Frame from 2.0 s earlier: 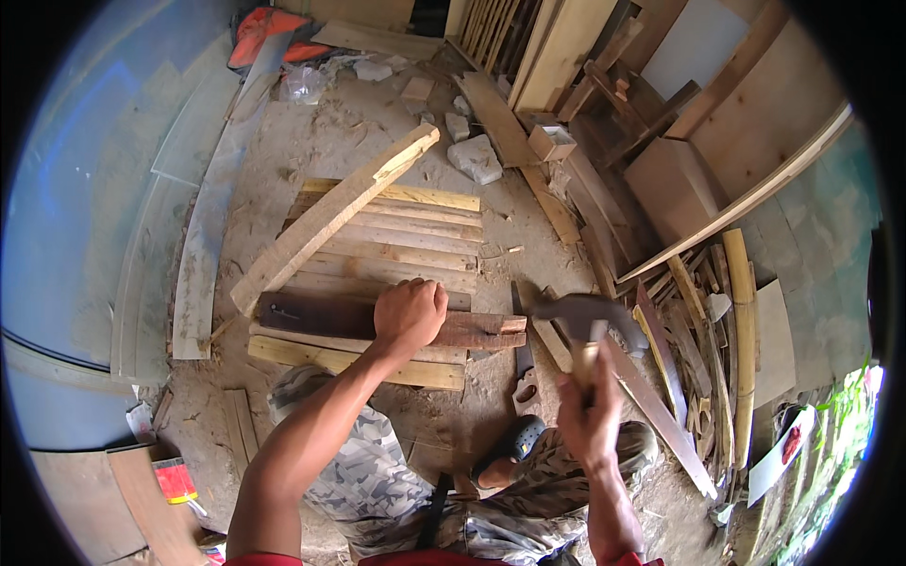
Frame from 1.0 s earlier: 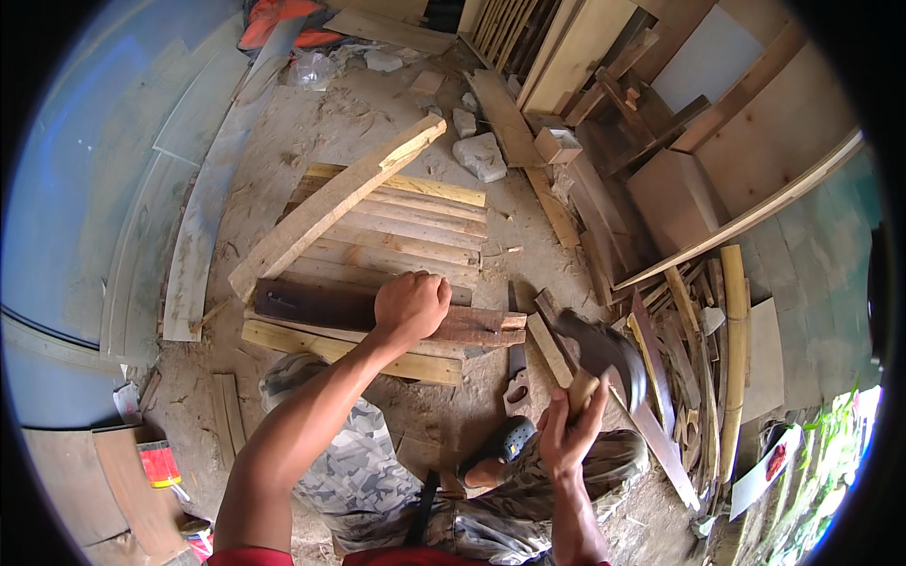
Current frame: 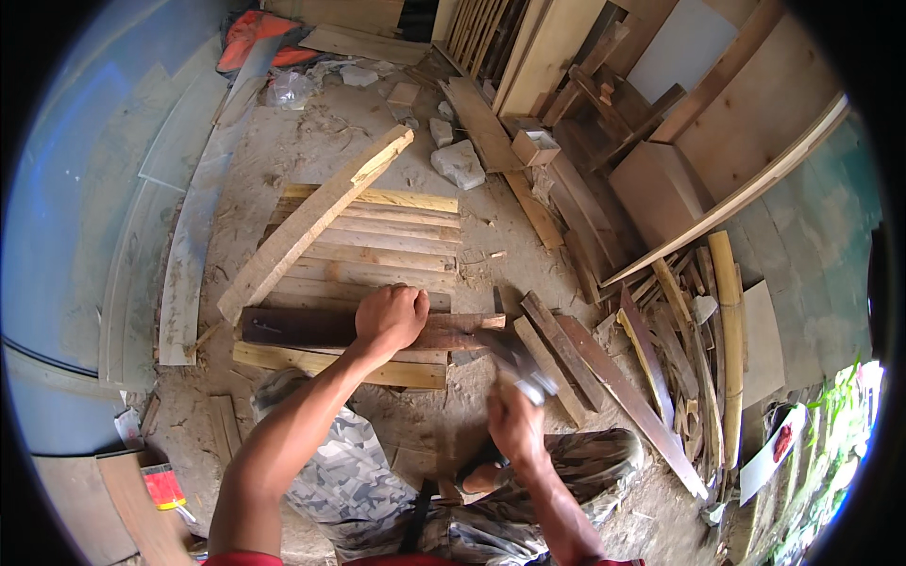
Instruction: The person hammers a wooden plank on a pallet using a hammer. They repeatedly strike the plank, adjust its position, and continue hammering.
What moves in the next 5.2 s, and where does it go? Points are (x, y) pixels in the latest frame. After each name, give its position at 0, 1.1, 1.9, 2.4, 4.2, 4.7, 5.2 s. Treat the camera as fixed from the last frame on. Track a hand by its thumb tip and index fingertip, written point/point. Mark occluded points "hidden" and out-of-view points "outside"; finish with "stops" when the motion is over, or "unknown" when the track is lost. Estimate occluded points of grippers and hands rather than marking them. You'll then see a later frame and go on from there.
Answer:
claw hammer with wooden handle: (512, 379) (513, 359) (567, 364) (572, 379) (526, 417) (524, 402) (606, 392)
short grey-brown wooden block: (469, 355) (469, 355) (469, 355) (469, 355) (461, 353) (464, 357) (515, 422)
left hand: (422, 295)/(410, 308) (424, 291)/(411, 302) (380, 344)/(370, 298) (371, 291)/(348, 295) (453, 376)/(442, 349) (466, 379)/(447, 358) (521, 447)/(487, 414)
right hand: (500, 390)/(513, 364) (501, 379)/(526, 341) (556, 375)/(569, 353) (561, 389)/(572, 367) (516, 431)/(539, 410) (510, 419)/(530, 397) (591, 393)/(600, 385)

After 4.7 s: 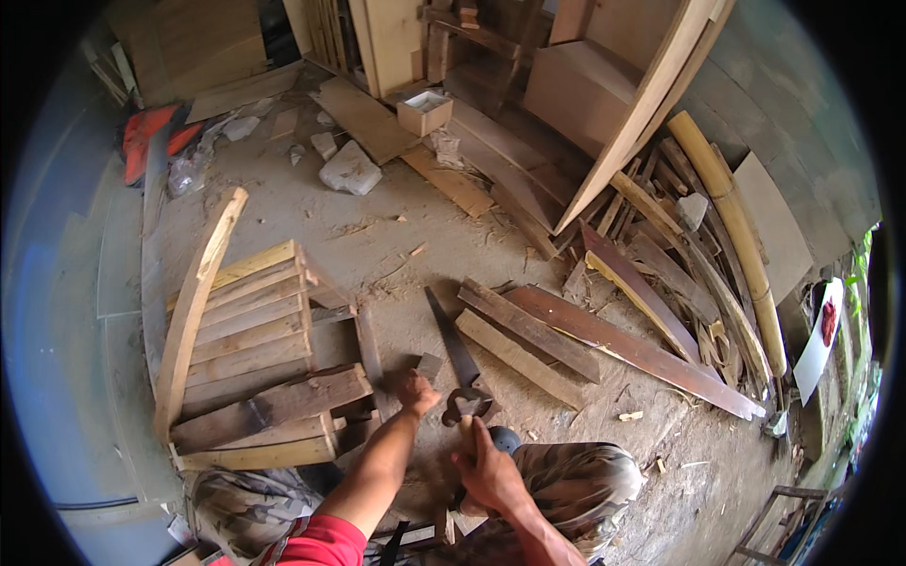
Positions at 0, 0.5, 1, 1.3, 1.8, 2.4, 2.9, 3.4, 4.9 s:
claw hammer with wooden handle: (469, 427) (565, 392) (503, 402) (502, 403) (496, 410) (493, 412) (487, 411) (482, 413) (326, 382)
short grey-brown wooden block: (425, 371) (452, 469) (259, 419) (285, 411) (278, 425) (275, 418) (269, 420) (259, 427) (215, 499)
left hand: (437, 391)/(411, 375) (478, 482)/(435, 449) (319, 404)/(261, 389) (302, 381)/(272, 374) (349, 410)/(276, 380) (311, 402)/(291, 382) (348, 406)/(285, 378) (329, 409)/(274, 379) (306, 406)/(268, 370)
right hand: (453, 455)/(478, 417) (542, 403)/(558, 382) (488, 423)/(495, 392) (485, 426)/(498, 388) (482, 431)/(486, 408) (480, 434)/(486, 407) (475, 436)/(486, 398) (469, 436)/(475, 408) (297, 385)/(308, 382)

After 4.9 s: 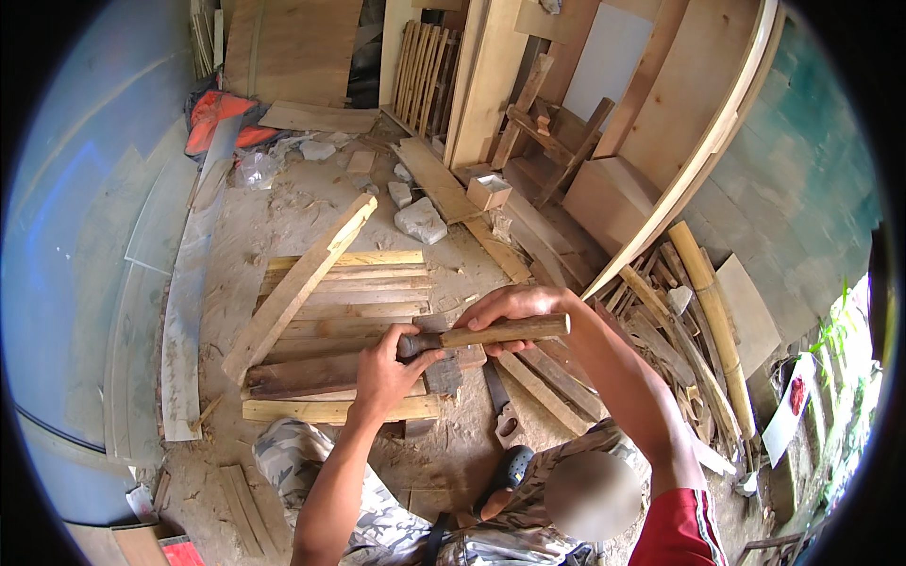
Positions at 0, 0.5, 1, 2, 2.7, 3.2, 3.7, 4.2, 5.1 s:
claw hammer with wooden handle: (474, 337) (463, 324) (462, 316) (447, 301) (401, 323) (345, 341) (311, 353) (347, 405) (466, 467)
left hand: (441, 358)/(413, 328) (441, 354)/(412, 335) (438, 346)/(416, 335) (448, 330)/(432, 323) (426, 332)/(413, 331) (358, 336)/(352, 330) (330, 342)/(329, 346) (374, 421)/(373, 426) (465, 483)/(448, 469)
right hand: (470, 327)/(454, 338) (508, 291)/(495, 299) (484, 269)/(495, 286) (536, 205)/(478, 186) (482, 174)/(448, 154) (254, 275)/(247, 241) (411, 366)/(408, 342) (475, 396)/(471, 387) (479, 469)/(474, 458)

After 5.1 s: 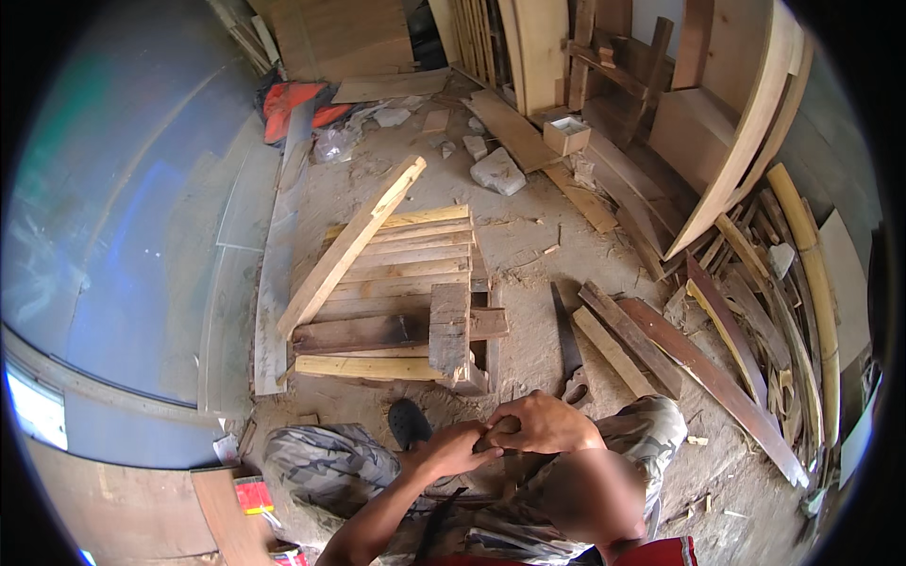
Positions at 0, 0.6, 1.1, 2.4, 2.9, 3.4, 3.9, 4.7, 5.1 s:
claw hammer with wooden handle: (495, 436) (527, 413) (528, 416) (530, 413) (524, 414) (530, 418) (540, 422) (536, 421) (542, 398)
dark brown wooden plank: (399, 331) (399, 331) (399, 331) (396, 329) (335, 253) (317, 322) (336, 320) (330, 324) (330, 326)
short grey-brown wooden block: (450, 328) (450, 322) (425, 266) (411, 271) stops
left hand: (497, 453)/(486, 434) (473, 338)/(425, 297) (418, 290)/(417, 251) (427, 351)/(404, 304) (320, 243)/(353, 250) (258, 314)/(295, 290) (299, 306)/(335, 303) (276, 324)/(318, 306) (271, 334)/(302, 331)
right hand: (496, 442)/(499, 428) (527, 404)/(532, 406) (523, 415)/(534, 413) (526, 416)/(539, 414) (524, 411)/(529, 415) (527, 420)/(541, 432) (548, 436)/(556, 428) (541, 434)/(537, 421) (540, 411)/(550, 403)

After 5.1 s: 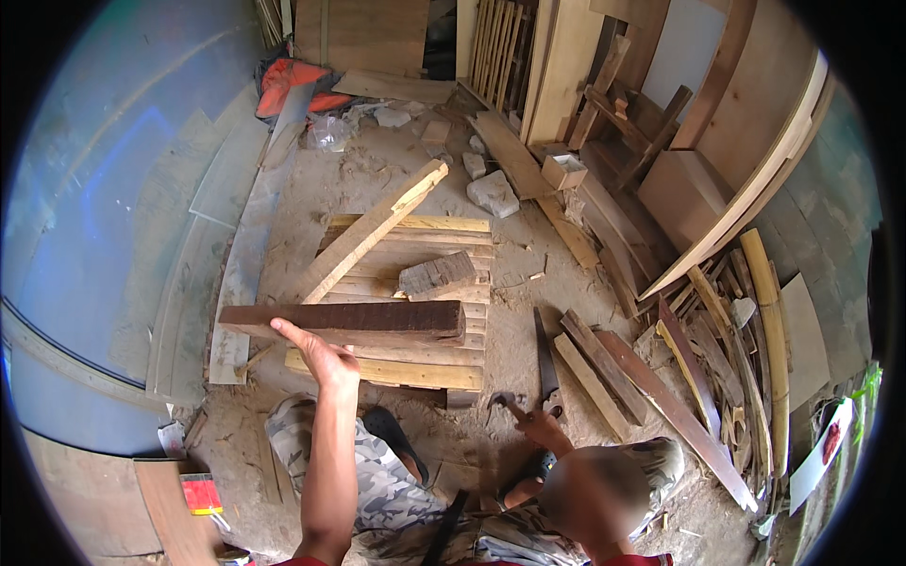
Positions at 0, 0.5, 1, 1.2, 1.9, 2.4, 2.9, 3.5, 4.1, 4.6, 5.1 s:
claw hammer with wooden handle: (520, 416) (566, 366) (554, 364) (543, 343) (481, 331) (519, 355) (478, 329) (494, 351) (499, 358) (432, 331) (464, 350)
dark brown wooden plank: (343, 321) (328, 307) (341, 284) (346, 279) (345, 279) (348, 307) (344, 279) (347, 273) (356, 315) stops
left hand: (271, 321)/(294, 322) (317, 284)/(307, 286) (337, 270)/(320, 265) (345, 264)/(315, 257) (338, 267)/(318, 261) (329, 285)/(311, 289) (338, 267)/(315, 259) (342, 252)/(315, 246) (354, 291)/(324, 269) (386, 280)/(365, 293) (380, 285)/(364, 295)
right hand: (518, 428)/(526, 421) (551, 393)/(560, 373) (547, 396)/(552, 369) (544, 381)/(559, 344) (517, 358)/(497, 325) (528, 380)/(526, 345) (503, 355)/(492, 315) (509, 376)/(505, 336) (506, 382)/(510, 347) (473, 354)/(451, 320) (499, 375)/(479, 339)

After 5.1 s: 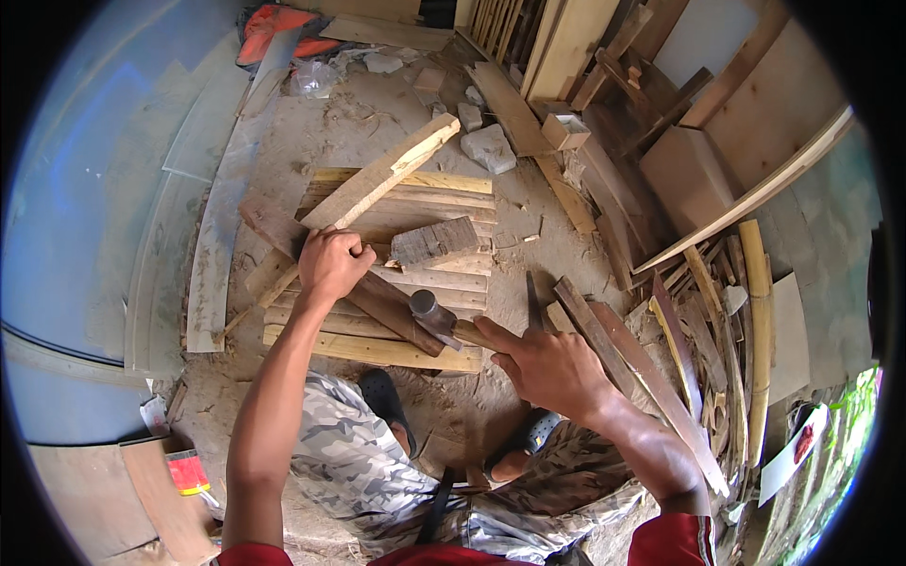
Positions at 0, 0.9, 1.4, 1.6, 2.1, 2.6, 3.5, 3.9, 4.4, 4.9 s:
claw hammer with wooden handle: (464, 331) (502, 370) (500, 368) (496, 371) (484, 363) (495, 334) (518, 334) (526, 355) stops
dark brown wooden plank: (344, 277) (347, 283) (345, 277) (344, 279) (342, 277) (348, 270) (345, 320) (368, 331) (367, 327) (374, 325)
left hand: (368, 248)/(349, 260) (368, 256)/(350, 269) (368, 249)/(347, 262) (364, 251)/(346, 264) (369, 248)/(346, 259) (402, 320)/(390, 265) (392, 363)/(367, 307) (427, 343)/(396, 312) (435, 332)/(402, 311) (435, 324)/(404, 306)
right hand: (501, 361)/(482, 320) (497, 383)/(501, 358) (485, 375)/(493, 353) (481, 377)/(490, 356) (475, 370)/(485, 357) (500, 363)/(508, 355) (532, 370)/(522, 376) (543, 372)/(525, 361) (544, 368)/(527, 345) (588, 312)/(548, 315)

